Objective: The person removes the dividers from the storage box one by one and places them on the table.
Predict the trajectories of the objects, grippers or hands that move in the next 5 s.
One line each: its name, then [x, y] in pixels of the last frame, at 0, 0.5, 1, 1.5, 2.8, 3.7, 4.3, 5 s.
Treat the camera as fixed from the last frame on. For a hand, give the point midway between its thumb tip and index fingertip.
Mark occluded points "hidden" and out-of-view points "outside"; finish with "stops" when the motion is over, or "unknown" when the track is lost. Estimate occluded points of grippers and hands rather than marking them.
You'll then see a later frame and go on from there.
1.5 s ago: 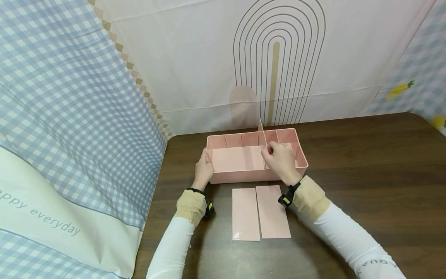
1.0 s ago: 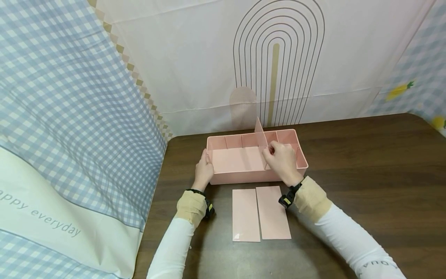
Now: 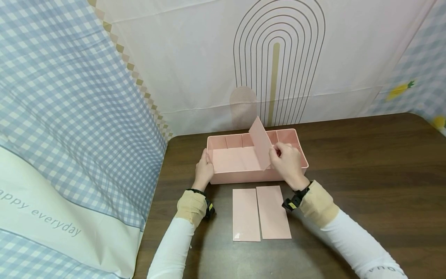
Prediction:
pink plastic divider: [262, 143] [265, 146] [267, 151] [269, 155] [274, 164] [277, 171] [281, 177] [284, 184]
right hand: [276, 152] [280, 154] [284, 158] [288, 163] [293, 175] [297, 183] [301, 190] [304, 197]

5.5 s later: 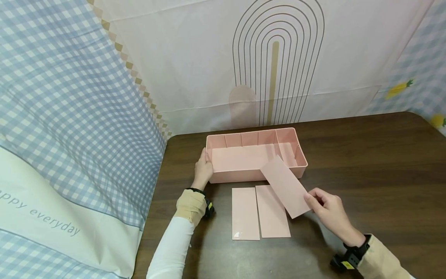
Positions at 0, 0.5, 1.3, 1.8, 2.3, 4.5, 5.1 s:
pink plastic divider: [286, 187] [291, 191] [295, 199] [300, 201] [301, 202] [302, 208] [302, 210]
right hand: [307, 199] [312, 203] [315, 208] [319, 210] [318, 212] [322, 226] [323, 226]

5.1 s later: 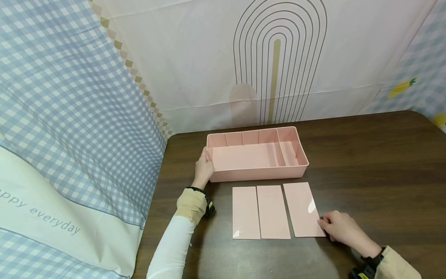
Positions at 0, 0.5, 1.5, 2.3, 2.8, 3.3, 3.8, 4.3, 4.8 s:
right hand: [325, 226] [325, 226] [322, 219] [311, 197] [307, 187] [305, 177] [305, 171] [302, 166] [297, 162]

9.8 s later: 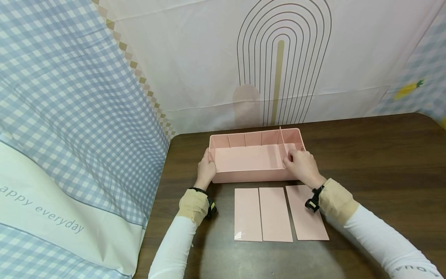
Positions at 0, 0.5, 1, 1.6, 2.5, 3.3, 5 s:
pink plastic divider: [284, 146] [285, 146] [285, 145] [286, 145] [286, 144] [287, 143] [291, 140]
right hand: [291, 160] [292, 159] [293, 158] [293, 156] [294, 155] [296, 152] [302, 149]

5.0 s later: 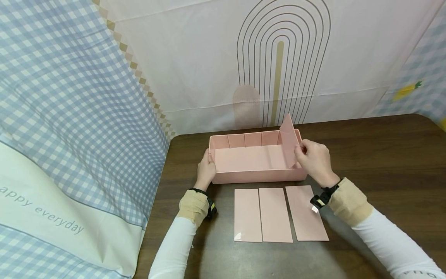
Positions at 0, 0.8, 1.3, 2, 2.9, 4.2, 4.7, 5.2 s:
pink plastic divider: [291, 141] [293, 141] [296, 144] [300, 148] [305, 154] [310, 163] [313, 168] [317, 172]
right hand: [302, 150] [305, 151] [309, 154] [315, 159] [319, 166] [326, 176] [330, 182] [335, 186]

